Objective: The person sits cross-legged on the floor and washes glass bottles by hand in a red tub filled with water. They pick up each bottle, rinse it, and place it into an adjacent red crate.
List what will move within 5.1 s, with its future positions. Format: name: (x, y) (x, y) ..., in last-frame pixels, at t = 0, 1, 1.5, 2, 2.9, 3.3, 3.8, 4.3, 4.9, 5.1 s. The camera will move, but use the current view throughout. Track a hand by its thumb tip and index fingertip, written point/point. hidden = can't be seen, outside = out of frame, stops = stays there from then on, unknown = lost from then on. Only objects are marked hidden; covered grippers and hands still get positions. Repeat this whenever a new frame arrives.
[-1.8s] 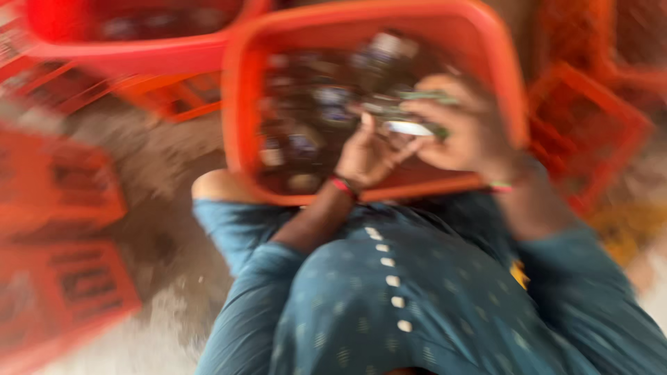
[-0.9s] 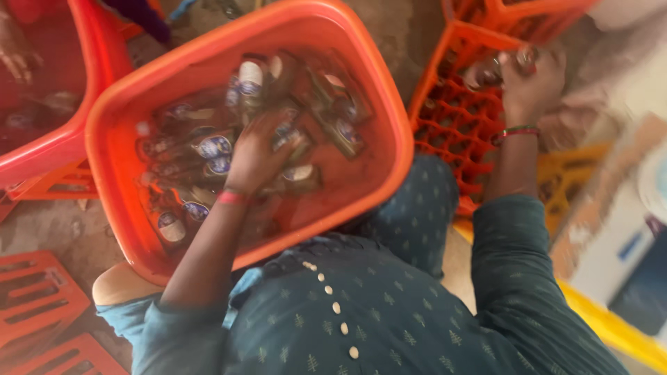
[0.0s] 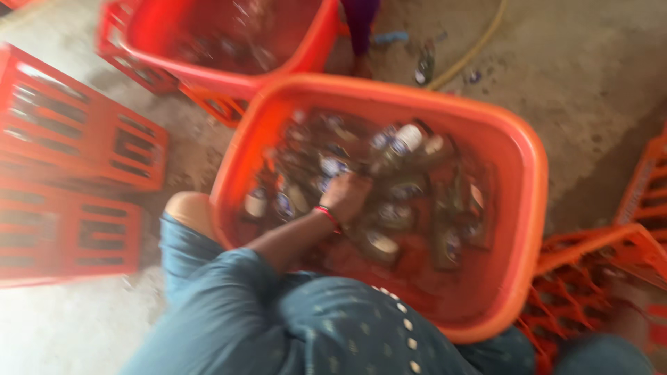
glass bottle with blue and white label: hidden hidden hidden hidden (404, 170) (439, 174) (433, 170) (435, 161) (432, 171) (423, 157)
left hand: (360, 201)/(367, 186) (390, 191)/(396, 168) (390, 182)/(395, 170) (385, 194)/(393, 177) (377, 139)/(367, 126) (385, 151)/(382, 146) (383, 140)/(386, 135) (376, 130)/(378, 130) (375, 139)/(376, 140) (366, 129)/(370, 133)
right hand: (624, 229)/(645, 229) (454, 199)/(460, 183) (450, 193)/(452, 186) (434, 184)/(437, 176) (440, 177)/(429, 171) (462, 175)/(454, 176) (480, 174)/(465, 175) (484, 164)/(463, 171) (485, 169)/(467, 171) (479, 166)/(468, 166)

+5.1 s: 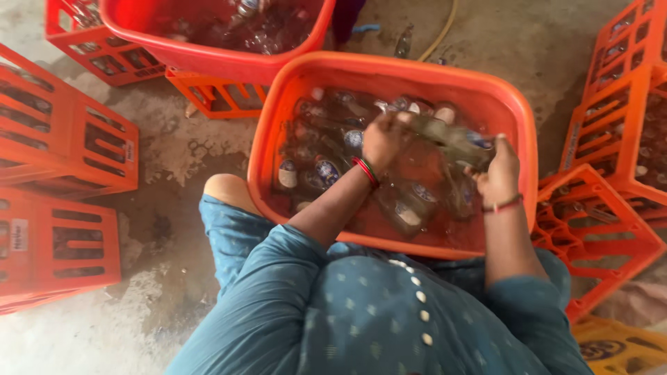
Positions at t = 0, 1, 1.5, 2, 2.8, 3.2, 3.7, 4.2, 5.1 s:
glass bottle with blue and white label: (450, 138) (434, 145) (436, 159) (425, 159) (414, 151) stops
left hand: (399, 117)/(398, 121) (379, 120)/(379, 121) (383, 136)/(381, 132) (368, 150)/(373, 149) (361, 143)/(369, 143) (363, 142)/(372, 136) (357, 140)/(368, 138) (357, 141)/(368, 142) (359, 143)/(371, 144)
right hand: (499, 140)/(484, 142) (482, 143)/(465, 148) (493, 152)/(476, 156) (464, 152)/(466, 147) (453, 143)/(457, 141) (464, 154)/(456, 156) (457, 156)/(458, 157) (447, 150)/(451, 147) (439, 149)/(448, 141)

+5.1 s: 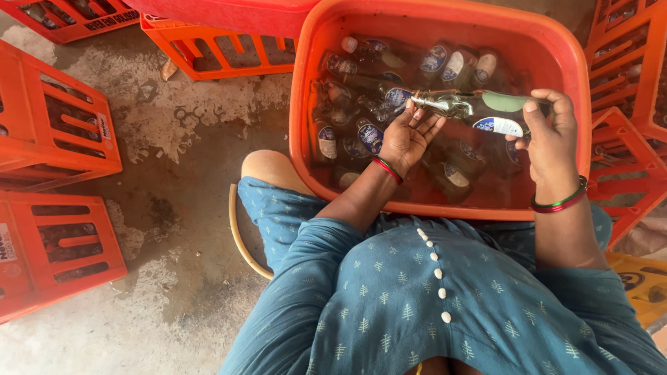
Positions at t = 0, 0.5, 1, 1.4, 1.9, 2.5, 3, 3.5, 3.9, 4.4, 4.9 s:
glass bottle with blue and white label: (483, 110) (482, 109) (465, 122) (459, 130) (464, 129) (480, 120) (485, 114) (503, 103) (533, 74) (549, 64) (495, 99)
left hand: (409, 102)/(422, 102) (412, 106)/(423, 105) (418, 111)/(420, 102) (424, 126)/(424, 106) (416, 114)/(417, 110) (418, 110)/(425, 113) (417, 111)/(425, 115) (435, 75)/(430, 84) (448, 57)/(453, 68) (449, 63)/(462, 65) (467, 43)/(445, 42)
right hand: (529, 103)/(535, 94) (529, 104)/(537, 92) (505, 120)/(508, 114) (492, 134)/(494, 128) (498, 129)/(502, 123) (521, 115)/(529, 106) (522, 111)/(533, 93) (582, 88)/(562, 92) (624, 46)/(605, 67) (618, 14)/(613, 41) (530, 124)/(533, 103)

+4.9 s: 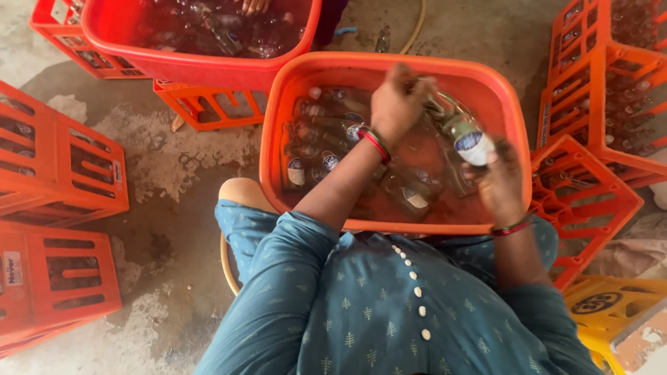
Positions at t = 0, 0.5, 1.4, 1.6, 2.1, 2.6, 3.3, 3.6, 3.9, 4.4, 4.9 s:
glass bottle with blue and white label: (459, 127) (426, 126) (576, 197) (548, 206) hidden hidden hidden hidden hidden hidden hidden
glass bottle with blue and white label: hidden hidden (376, 164) (367, 165) (385, 147) (402, 141) (424, 150) (439, 147) (449, 147) (461, 144) (466, 143)
left hand: (428, 81)/(411, 80) (448, 148)/(439, 124) (380, 156)/(375, 144) (380, 154)/(372, 142) (399, 155)/(391, 145) (411, 164)/(402, 158) (391, 109)/(387, 105) (398, 124)/(391, 110) (397, 121)/(391, 117) (410, 121)/(409, 114) (416, 119)/(416, 111)
right hand: (491, 147)/(495, 130) (445, 156)/(464, 134) (572, 200)/(580, 213) (537, 198)/(551, 204) (556, 193)/(566, 188) (548, 166)/(554, 158) (458, 151)/(450, 146) (474, 148)/(465, 145) (488, 143)/(473, 146) (495, 145)/(476, 151) (499, 144)/(475, 143)

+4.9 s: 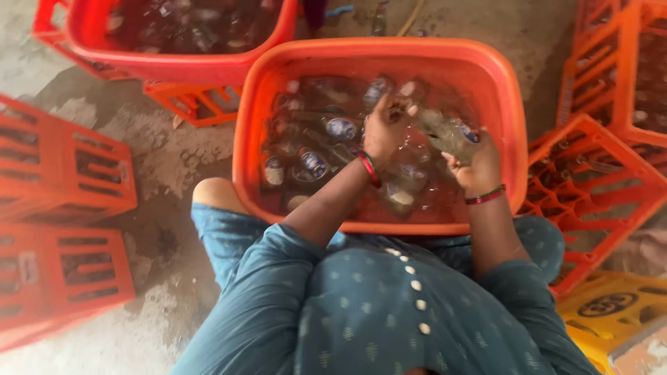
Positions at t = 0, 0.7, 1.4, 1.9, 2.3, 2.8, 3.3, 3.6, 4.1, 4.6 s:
glass bottle with blue and white label: (447, 130) (440, 130) (433, 136) (439, 123) (437, 122) (433, 126) stops
left hand: (393, 110)/(392, 101) (393, 107)/(389, 101) (400, 104)/(395, 100) (399, 97)/(386, 92) (378, 107)/(390, 102) (375, 114)/(396, 117) (377, 115)/(395, 126) stops
right hand: (483, 129)/(459, 130) (478, 131)/(453, 129) (488, 129)/(454, 134) (482, 127)/(455, 133) (476, 132)/(483, 117) (464, 134)/(474, 116) stops

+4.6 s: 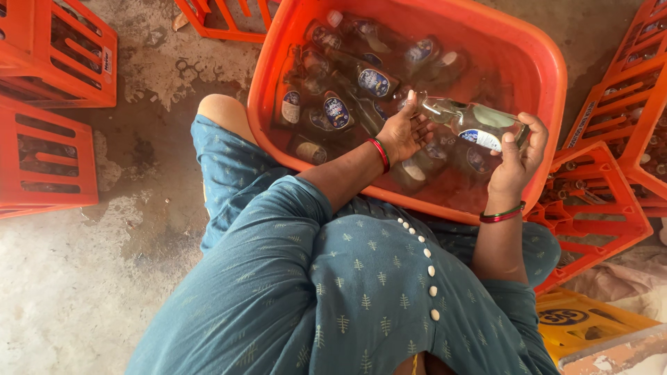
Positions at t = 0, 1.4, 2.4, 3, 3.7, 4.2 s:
glass bottle with blue and white label: (473, 120) (475, 124) (469, 130) (455, 121) (434, 148) (431, 146)
left hand: (412, 91)/(425, 109) (417, 95)/(426, 114) (411, 100)/(419, 120) (399, 93)/(416, 116) (428, 128)/(426, 121) (431, 126)/(424, 123)
right hand: (506, 133)/(523, 118) (512, 132)/(527, 116) (508, 130)/(527, 115) (492, 115)/(508, 106) (431, 187)/(453, 157) (430, 189)/(454, 159)

